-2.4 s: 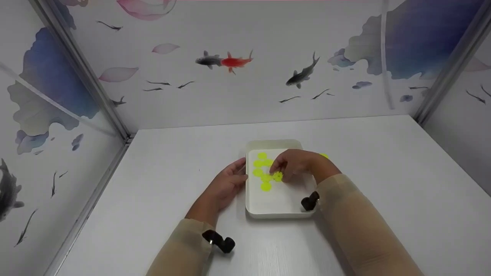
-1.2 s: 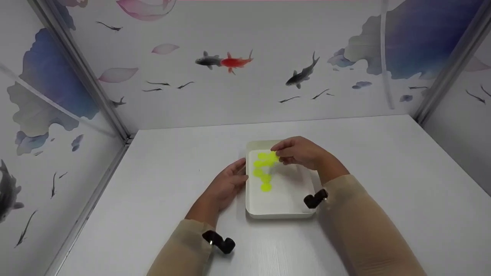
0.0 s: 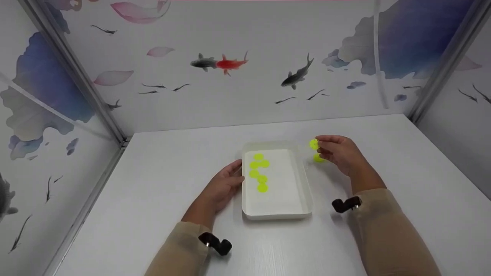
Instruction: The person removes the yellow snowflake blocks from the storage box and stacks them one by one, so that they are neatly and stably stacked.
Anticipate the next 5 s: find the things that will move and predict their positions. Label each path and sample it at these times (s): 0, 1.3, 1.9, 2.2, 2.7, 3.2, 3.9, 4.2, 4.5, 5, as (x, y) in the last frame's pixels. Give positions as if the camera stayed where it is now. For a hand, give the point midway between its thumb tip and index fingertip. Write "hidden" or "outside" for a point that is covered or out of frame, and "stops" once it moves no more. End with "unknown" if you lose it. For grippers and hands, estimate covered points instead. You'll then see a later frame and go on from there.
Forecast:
yellow snowflake block: (314, 144) (319, 155) stops
right hand: (319, 142) (326, 153) (328, 154) (328, 155) (328, 155) (328, 155) (327, 153) (327, 151) (320, 144) (307, 138)

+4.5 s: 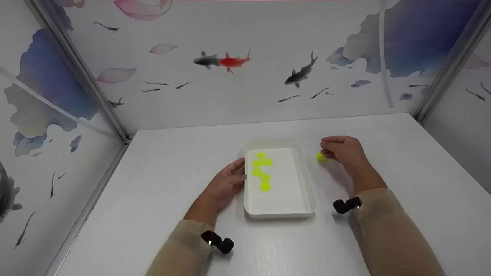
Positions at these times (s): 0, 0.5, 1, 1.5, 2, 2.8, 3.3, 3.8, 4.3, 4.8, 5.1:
yellow snowflake block: (268, 162) (268, 162) (268, 162) (268, 162) (268, 162) (266, 162) (267, 160) (267, 159) (267, 159) (262, 150) (262, 142)
right hand: (324, 143) (310, 137) (284, 135) (268, 139) (267, 151) (270, 163) (270, 162) (269, 162) (270, 154) (266, 145) (268, 138)

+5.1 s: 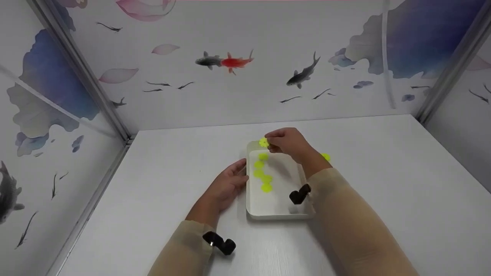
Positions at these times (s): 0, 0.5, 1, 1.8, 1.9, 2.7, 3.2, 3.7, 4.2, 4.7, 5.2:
yellow snowflake block: (264, 143) (287, 138) (310, 141) (326, 151) (326, 152) (325, 156) stops
right hand: (270, 139) (292, 135) (316, 138) (332, 150) (332, 151) (332, 154) (333, 154) (332, 154) (334, 151) (324, 144) (298, 145)

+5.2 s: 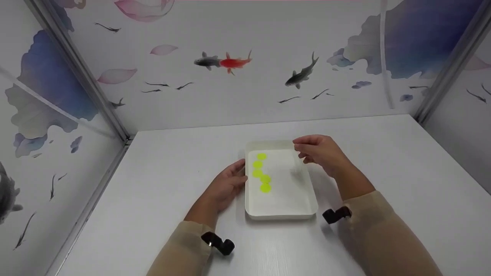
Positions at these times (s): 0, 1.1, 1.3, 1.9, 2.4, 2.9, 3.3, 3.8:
right hand: (297, 146) (266, 150) (265, 151) (266, 156) (267, 156) (267, 157) (268, 157) (270, 152)

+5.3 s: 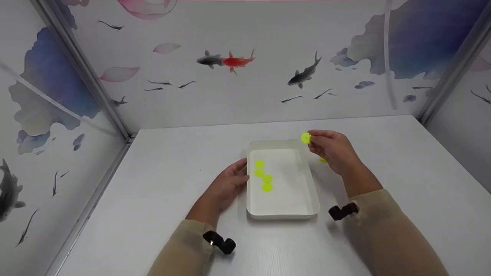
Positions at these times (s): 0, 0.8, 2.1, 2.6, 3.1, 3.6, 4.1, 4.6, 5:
yellow snowflake block: (306, 138) (327, 145) (326, 155) stops
right hand: (311, 136) (332, 144) (333, 153) (333, 154) (332, 155) (334, 153) (331, 148) (316, 144) (300, 143)

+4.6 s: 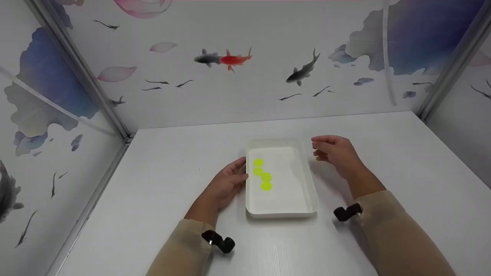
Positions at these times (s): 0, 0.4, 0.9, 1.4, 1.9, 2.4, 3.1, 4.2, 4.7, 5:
right hand: (315, 142) (298, 141) (273, 137) (265, 140) (263, 149) (263, 158) (263, 162) stops

